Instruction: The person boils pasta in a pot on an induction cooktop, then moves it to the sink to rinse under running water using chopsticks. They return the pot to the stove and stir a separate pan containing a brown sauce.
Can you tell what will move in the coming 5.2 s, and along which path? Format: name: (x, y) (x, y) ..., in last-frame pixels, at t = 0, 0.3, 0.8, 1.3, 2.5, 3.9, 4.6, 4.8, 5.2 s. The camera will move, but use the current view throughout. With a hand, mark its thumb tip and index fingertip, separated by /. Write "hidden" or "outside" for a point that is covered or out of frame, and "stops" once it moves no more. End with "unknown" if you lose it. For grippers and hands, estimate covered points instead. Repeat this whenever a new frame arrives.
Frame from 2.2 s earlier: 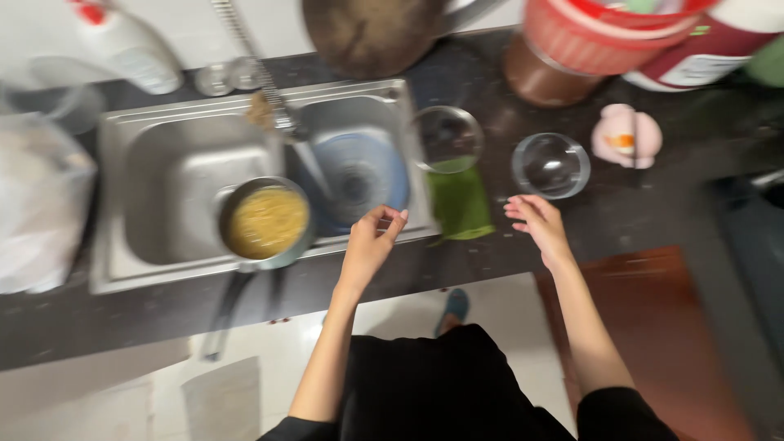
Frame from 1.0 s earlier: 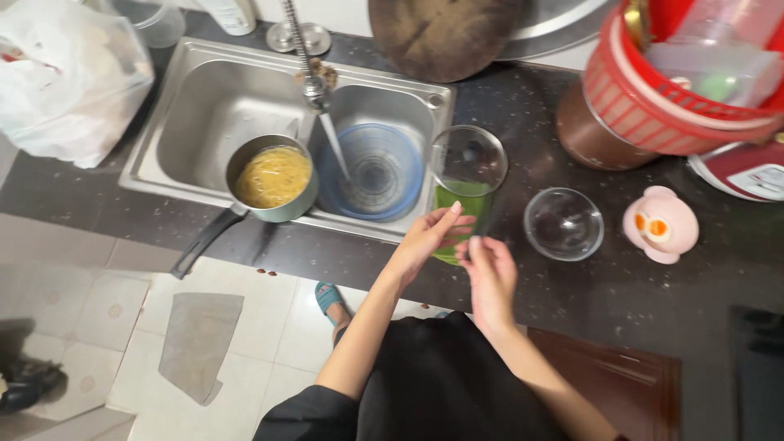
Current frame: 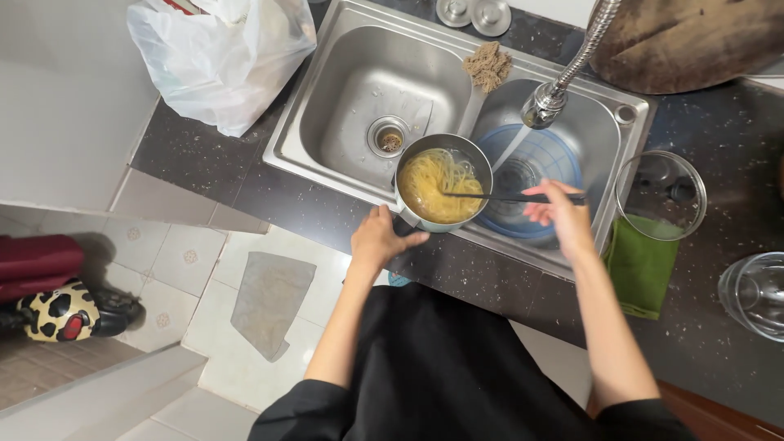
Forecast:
pair of black chopsticks: (512, 197) (485, 177) (507, 186) (508, 196) (481, 187) (462, 197) (501, 198) (508, 165) (530, 181)
left hand: (423, 233)/(389, 217) (403, 237)/(386, 230) (387, 232)/(377, 220) stops
right hand: (544, 182)/(527, 192) (508, 171)/(496, 178) (536, 175)/(533, 184) (546, 188)/(537, 199) (501, 170)/(492, 185) (470, 200)/(472, 201) (517, 177)/(515, 192) (528, 152)/(524, 168) (555, 159)/(547, 177)

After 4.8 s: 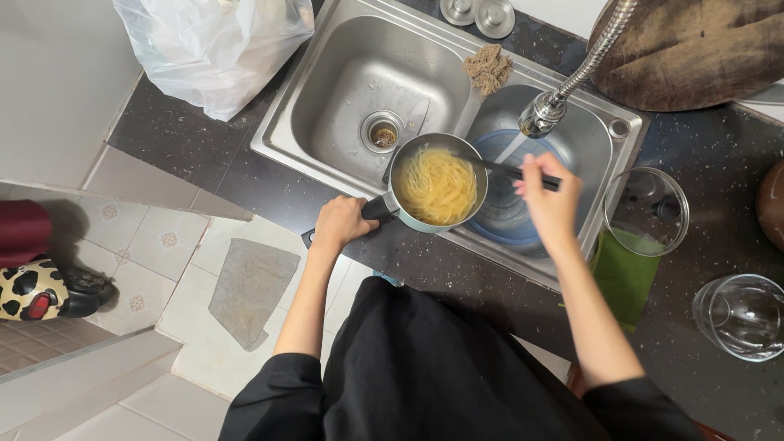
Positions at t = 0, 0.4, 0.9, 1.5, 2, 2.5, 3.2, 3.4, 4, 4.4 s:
pair of black chopsticks: (506, 169) (526, 187) (491, 186) (511, 193) (494, 199) (556, 214) (777, 323) (765, 301) hidden hidden
left hand: (375, 225)/(364, 210) (374, 224)/(363, 211) (375, 225)/(364, 209) (376, 224)/(364, 208) (375, 224)/(364, 208) (399, 211)/(377, 185) (636, 269)/(636, 263) (649, 269)/(649, 264) (518, 219)/(516, 215) (418, 169)/(414, 166)
right hand: (527, 158)/(522, 174) (554, 167)/(543, 185) (515, 165)/(507, 180) (525, 179)/(521, 194) (521, 181)/(513, 194) (629, 208)/(605, 223) (746, 344)/(762, 331) (729, 354)/(732, 317) (606, 185)/(607, 168) (604, 34)/(591, 14)

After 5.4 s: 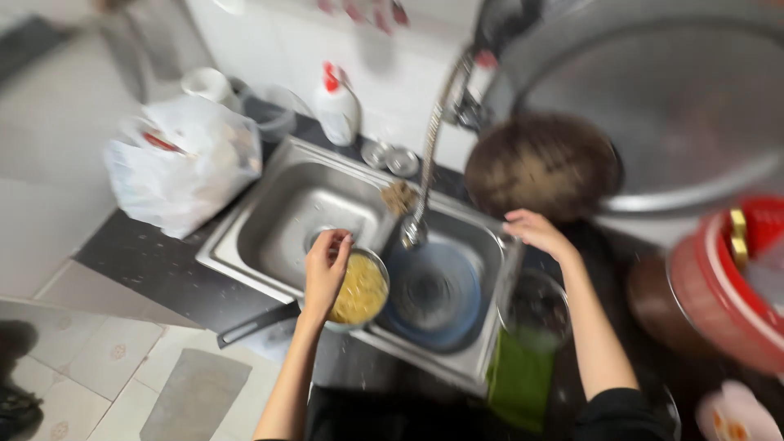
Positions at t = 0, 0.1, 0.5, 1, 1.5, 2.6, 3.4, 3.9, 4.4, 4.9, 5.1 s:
mint green saucepan with pasta: (354, 289) (354, 289) (354, 289) (354, 289) (343, 261) (512, 345) outside outside outside outside outside
small glass lid with black knob: (535, 310) (535, 310) (528, 300) (359, 259) (331, 250) (519, 348) outside outside outside outside outside
left hand: (349, 239)/(349, 236) (373, 248)/(372, 245) (364, 256)/(365, 255) (285, 252)/(281, 253) (303, 289)/(292, 274) (419, 365)/(416, 347) outside outside outside outside outside
right hand: (506, 227)/(506, 219) (524, 274)/(530, 262) (527, 300)/(537, 283) (369, 257)/(374, 237) (344, 252)/(352, 234) (613, 433)/(613, 417) outside outside outside outside outside

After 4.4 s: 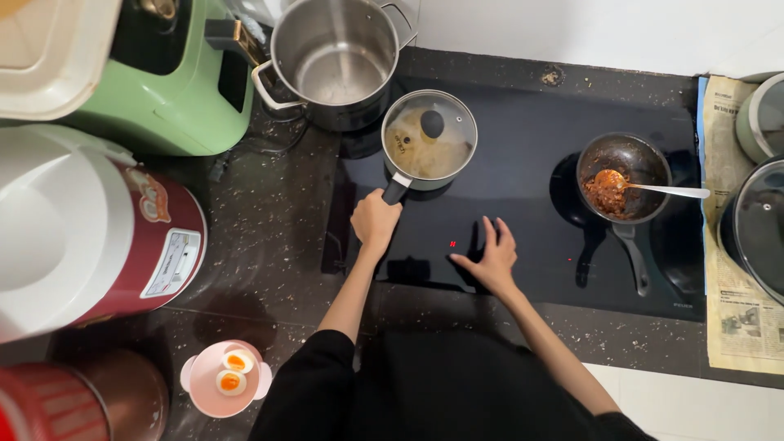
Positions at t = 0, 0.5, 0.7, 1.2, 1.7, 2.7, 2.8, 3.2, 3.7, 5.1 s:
left hand: (397, 205)/(386, 200) (411, 214)/(406, 205) (414, 238)/(411, 232) (402, 244)/(400, 238) (401, 247)/(400, 241) (442, 245)/(439, 240) (450, 247)/(448, 241) (496, 261)/(490, 252) (575, 285)/(542, 248) (578, 273)/(548, 246)
right hand: (455, 256)/(487, 219) (485, 261)/(523, 211) (431, 261)/(460, 206) (447, 258)/(482, 210) (435, 262)/(462, 214) (522, 254)/(539, 239) (532, 261)/(541, 248) (622, 268)/(617, 266) (684, 269)/(679, 266) (692, 234)/(683, 233)

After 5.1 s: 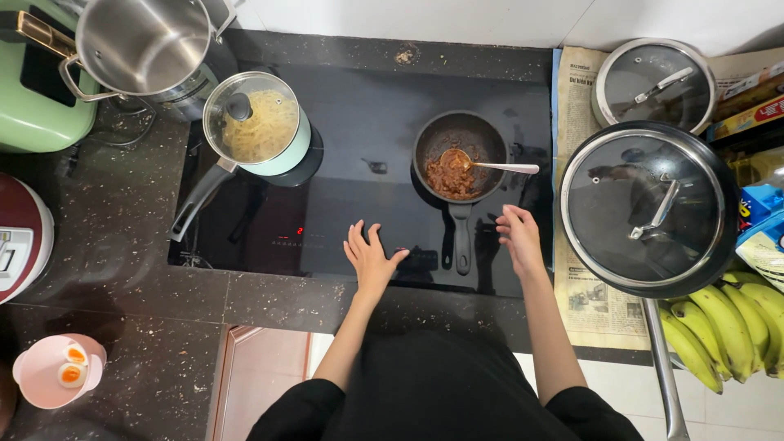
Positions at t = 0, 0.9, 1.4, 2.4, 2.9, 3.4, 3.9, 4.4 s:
metal spoon: (492, 165) (492, 165) (469, 164) (480, 139) (489, 145) (484, 158) (487, 154) (464, 170)
left hand: (406, 250)/(376, 225) (404, 234)/(385, 221) (462, 228)/(466, 240) (465, 223)/(464, 237) stops
right hand: (507, 209)/(505, 208) (504, 197)/(504, 196) (502, 166)/(499, 161) (511, 154)/(507, 148) (520, 162)/(515, 156) (515, 177)/(509, 171) (519, 172)/(514, 166) (504, 182)/(497, 175)

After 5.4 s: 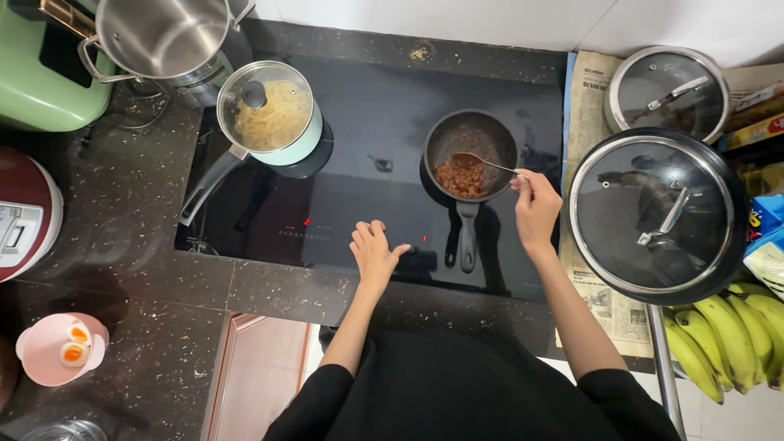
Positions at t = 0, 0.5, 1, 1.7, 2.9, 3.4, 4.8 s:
metal spoon: (489, 163) (515, 154) (514, 155) (513, 149) (490, 139) (501, 143) (501, 163)
left hand: (407, 247)/(381, 228) (390, 222)/(375, 223) (407, 247)/(382, 228) (408, 237)/(384, 226) (473, 222)/(470, 236) stops
right hand: (523, 176)/(518, 172) (553, 166)/(547, 160) (551, 167)/(545, 161) (545, 162)/(540, 154) (520, 155)/(516, 146) (523, 144)/(521, 138) (531, 152)/(532, 161)

